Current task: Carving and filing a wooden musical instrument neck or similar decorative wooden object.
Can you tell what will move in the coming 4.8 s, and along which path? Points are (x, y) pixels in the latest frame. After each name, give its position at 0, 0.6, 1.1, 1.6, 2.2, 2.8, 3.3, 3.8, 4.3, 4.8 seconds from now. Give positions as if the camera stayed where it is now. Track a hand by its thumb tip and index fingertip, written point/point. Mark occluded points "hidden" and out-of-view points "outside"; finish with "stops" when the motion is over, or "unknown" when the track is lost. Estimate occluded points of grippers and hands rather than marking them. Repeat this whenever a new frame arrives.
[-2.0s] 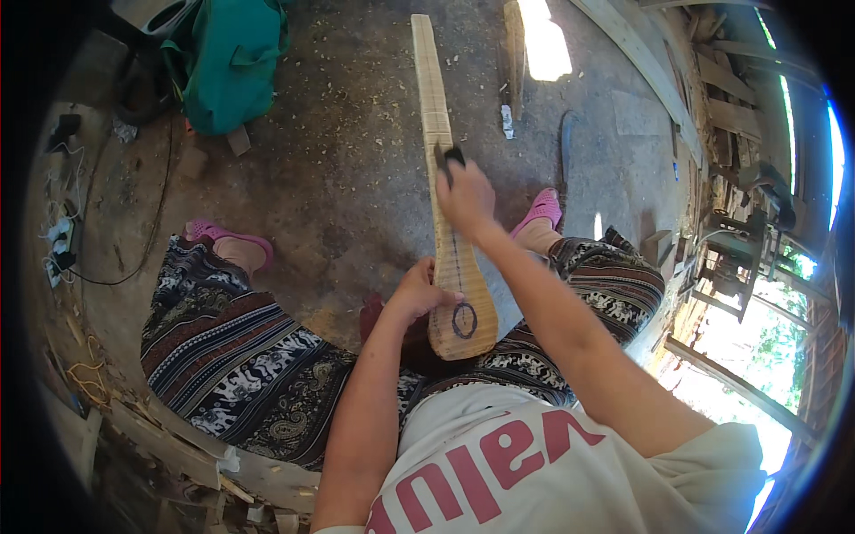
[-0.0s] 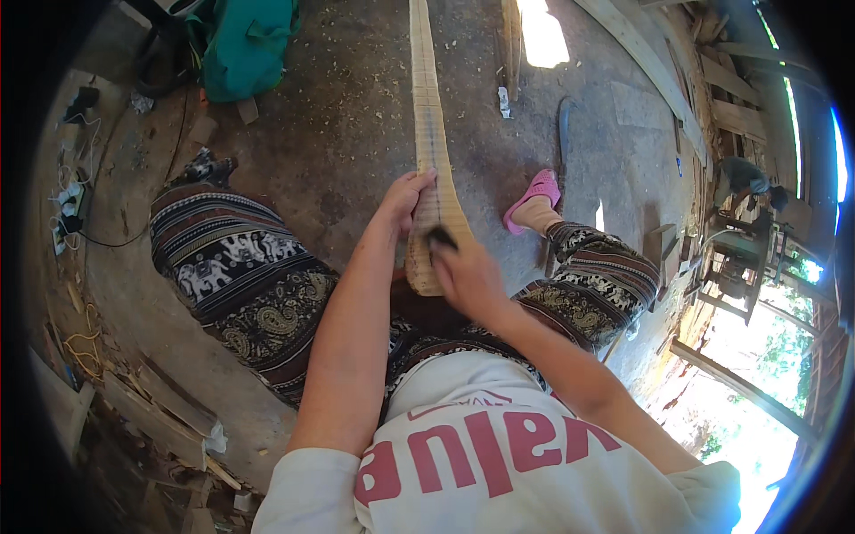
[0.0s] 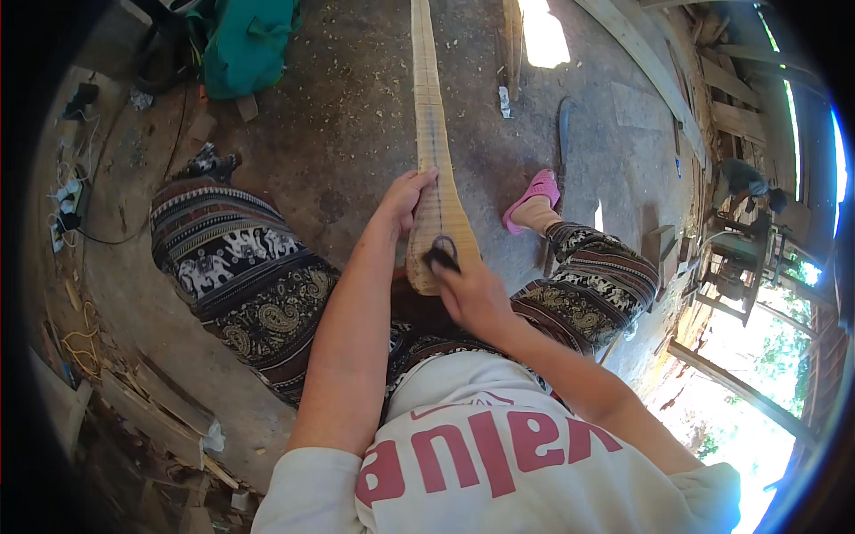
carved wooden instrument: (433, 154) (449, 151) (436, 142) (441, 137) (435, 142) (444, 134) (448, 132) (437, 138) (435, 144) (438, 145)
small dark metal scraper: (442, 260) (449, 200) (449, 179) (467, 180) (455, 236) (467, 173) (467, 145) (458, 195) (454, 247) (471, 229)
left hand: (437, 169)/(439, 175) (449, 170)/(449, 174) (436, 162)/(436, 168) (423, 149)/(465, 162) (420, 153)/(465, 173) (429, 147)/(473, 165) (430, 150)/(469, 166) (424, 152)/(466, 169) stops
right hand: (449, 266)/(444, 249) (454, 236)/(450, 218) (449, 204)/(453, 197) (454, 206)/(467, 214) (445, 238)/(459, 245) (454, 192)/(468, 203) (456, 166)/(470, 176) (447, 209)/(461, 219) (439, 242)/(459, 257) (457, 231)/(471, 248)

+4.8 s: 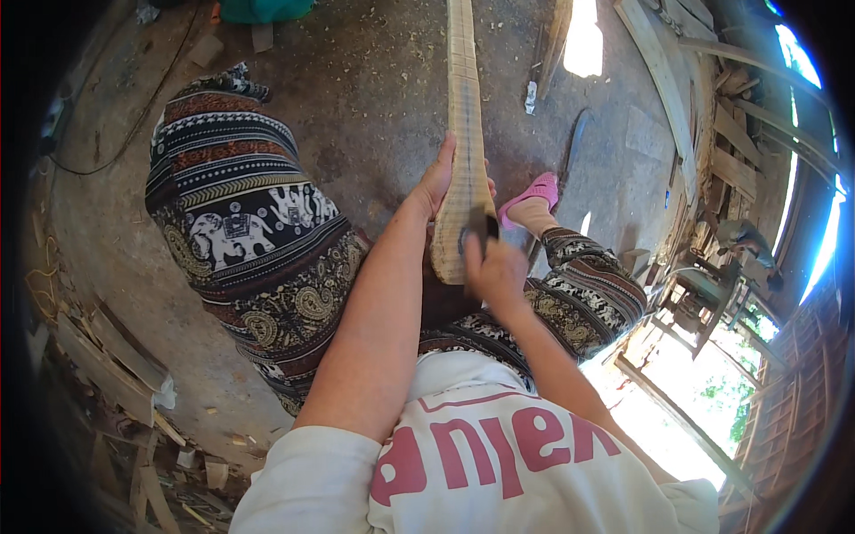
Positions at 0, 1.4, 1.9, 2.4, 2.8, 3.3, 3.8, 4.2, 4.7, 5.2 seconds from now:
small dark metal scraper: (485, 227) (532, 164) (486, 182) (449, 218) (449, 203) (431, 238) (439, 249) (441, 247) (456, 247) (476, 208)
left hand: (454, 133)/(492, 167) (449, 128)/(486, 161) (441, 135)/(479, 168) (437, 136)/(474, 165) (430, 136)/(468, 168) (429, 136)/(469, 171) (429, 135)/(471, 168) (427, 133)/(467, 170) (433, 133)/(474, 168) (442, 143)/(481, 178)
right hand: (472, 227)/(479, 246) (507, 178)/(516, 186) (468, 207)/(476, 216) (442, 231)/(456, 232) (437, 226)/(450, 231) (432, 246)/(444, 252) (436, 262)/(447, 266) (436, 262)/(448, 266) (448, 256)/(461, 265) (461, 233)/(471, 223)

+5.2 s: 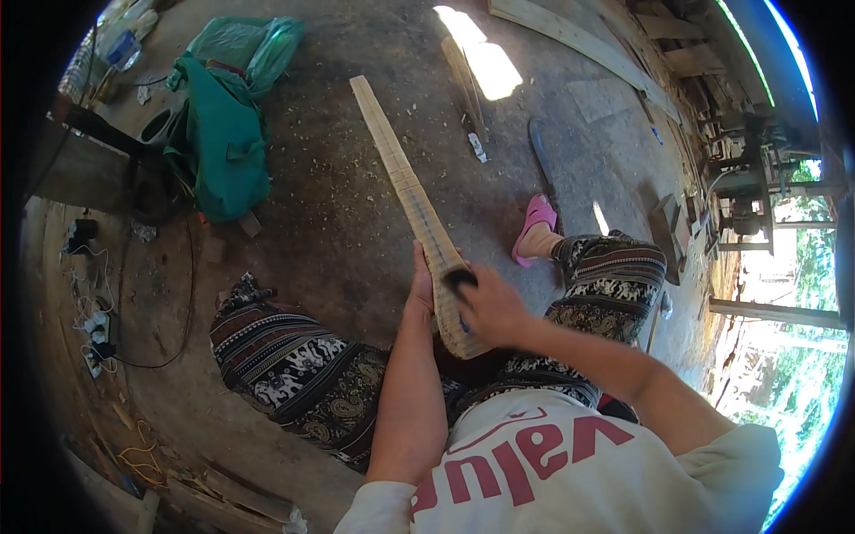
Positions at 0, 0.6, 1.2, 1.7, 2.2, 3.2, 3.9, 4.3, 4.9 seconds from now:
carved wooden instrument: (419, 214) (419, 217) (419, 223) (419, 223) (380, 218) (379, 174) (399, 207) (404, 213) (393, 157)
small dark metal scraper: (460, 279) (454, 310) (459, 309) (455, 283) (467, 209) (430, 163) stops
saw blade with white wrapped handle: (469, 124) (469, 124) (469, 124) (469, 124) (469, 124) (469, 124) (481, 116) (520, 96) (535, 61)
left hand: (413, 241)/(459, 249) (413, 246)/(457, 252) (411, 248)/(456, 251) (407, 244)/(455, 250) (376, 238)/(424, 236) (393, 249)/(368, 244) (394, 260)/(375, 262) (401, 258)/(364, 253) (390, 194)/(356, 188)
right hand: (459, 304)/(464, 292) (448, 314)/(452, 304) (457, 313)/(459, 302) (450, 290)/(455, 280) (452, 219)/(464, 219) (458, 155)/(466, 145) (481, 150)/(482, 153) (529, 117)/(529, 120) (547, 94)/(539, 100)

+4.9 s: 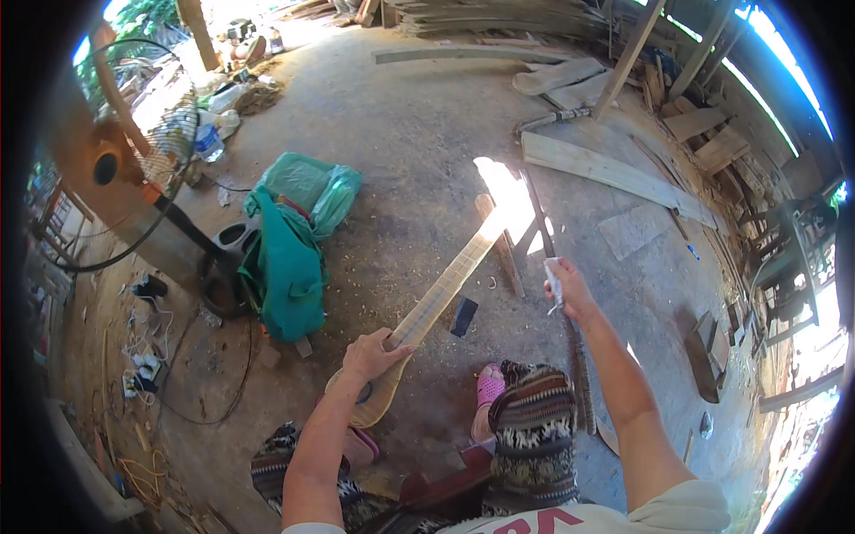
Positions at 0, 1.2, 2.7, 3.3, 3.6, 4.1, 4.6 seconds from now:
carved wooden instrument: (419, 320) (445, 289) (452, 291) (446, 297) (416, 299) (373, 324) (357, 386)
saw blade with white wrapped handle: (542, 230) (466, 268) (525, 292) (511, 285) (508, 256) (483, 241) (404, 340)
left hand: (413, 351)/(390, 340) (428, 315)/(419, 292) (435, 315)/(421, 299) (428, 319)/(418, 303) (402, 333)/(386, 316) (370, 366)/(345, 343) (335, 427)/(325, 390)
right hand: (552, 261)/(547, 266) (479, 310)/(481, 311) (525, 334)/(527, 335) (515, 325)/(515, 329) (512, 287)/(511, 295) (504, 299)/(498, 308) (430, 388)/(431, 397)

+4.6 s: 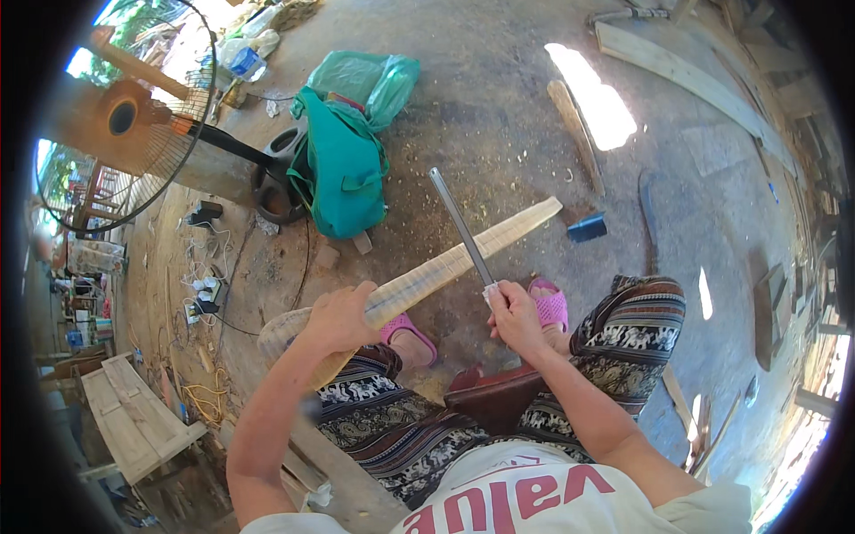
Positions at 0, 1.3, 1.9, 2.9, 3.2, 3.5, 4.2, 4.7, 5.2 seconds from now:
carved wooden instrument: (407, 288) (433, 280) (429, 294) stops
saw blade with white wrapped handle: (464, 234) (428, 277) (420, 291) (415, 275) (416, 285) (420, 290) (419, 287) (416, 278) (408, 257)
left hand: (380, 336)/(371, 293) (428, 286)/(400, 294) (421, 299)/(395, 304) (428, 297)/(398, 302) (423, 298)/(396, 304) (422, 299)/(396, 306) (422, 299)/(395, 303) (425, 296)/(400, 304) (429, 295)/(404, 303)
right hand: (490, 291)/(491, 302) (476, 332)/(479, 326) (467, 344)/(474, 345) (450, 326)/(456, 329) (460, 337)/(464, 337) (461, 342)/(467, 347) (457, 334)/(464, 340) (455, 327)/(462, 335) (446, 311)/(453, 319)

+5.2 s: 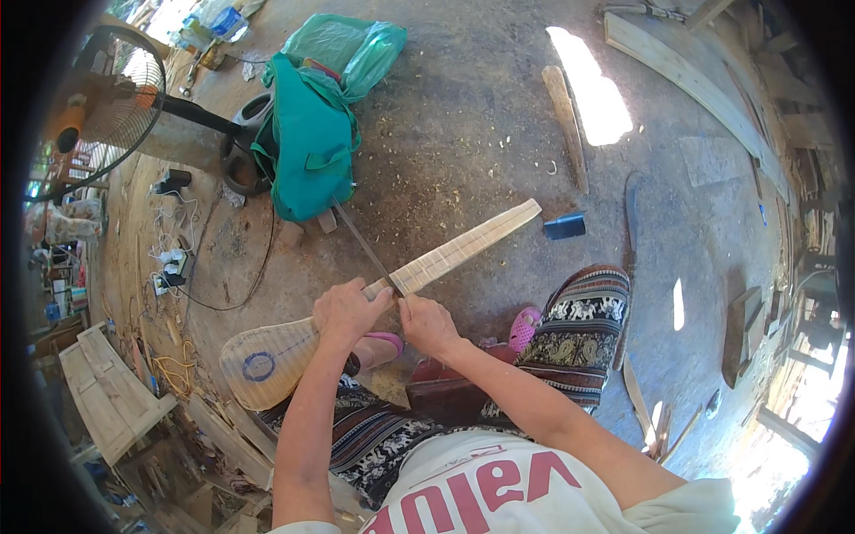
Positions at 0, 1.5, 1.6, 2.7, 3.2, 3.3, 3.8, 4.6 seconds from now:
carved wooden instrument: (385, 288) (386, 287) (380, 292) (376, 292) (371, 298) stops
saw blade with white wrapped handle: (367, 250) (372, 252) (372, 266) (371, 255) (389, 282) (379, 260) (375, 257) (386, 282)
right hand: (405, 309)/(412, 316) (403, 308)/(411, 320) (407, 322)/(415, 331) (408, 316)/(415, 326) (422, 337)/(430, 345) (411, 317)/(419, 325) (410, 316)/(417, 326) (419, 334)/(427, 343)

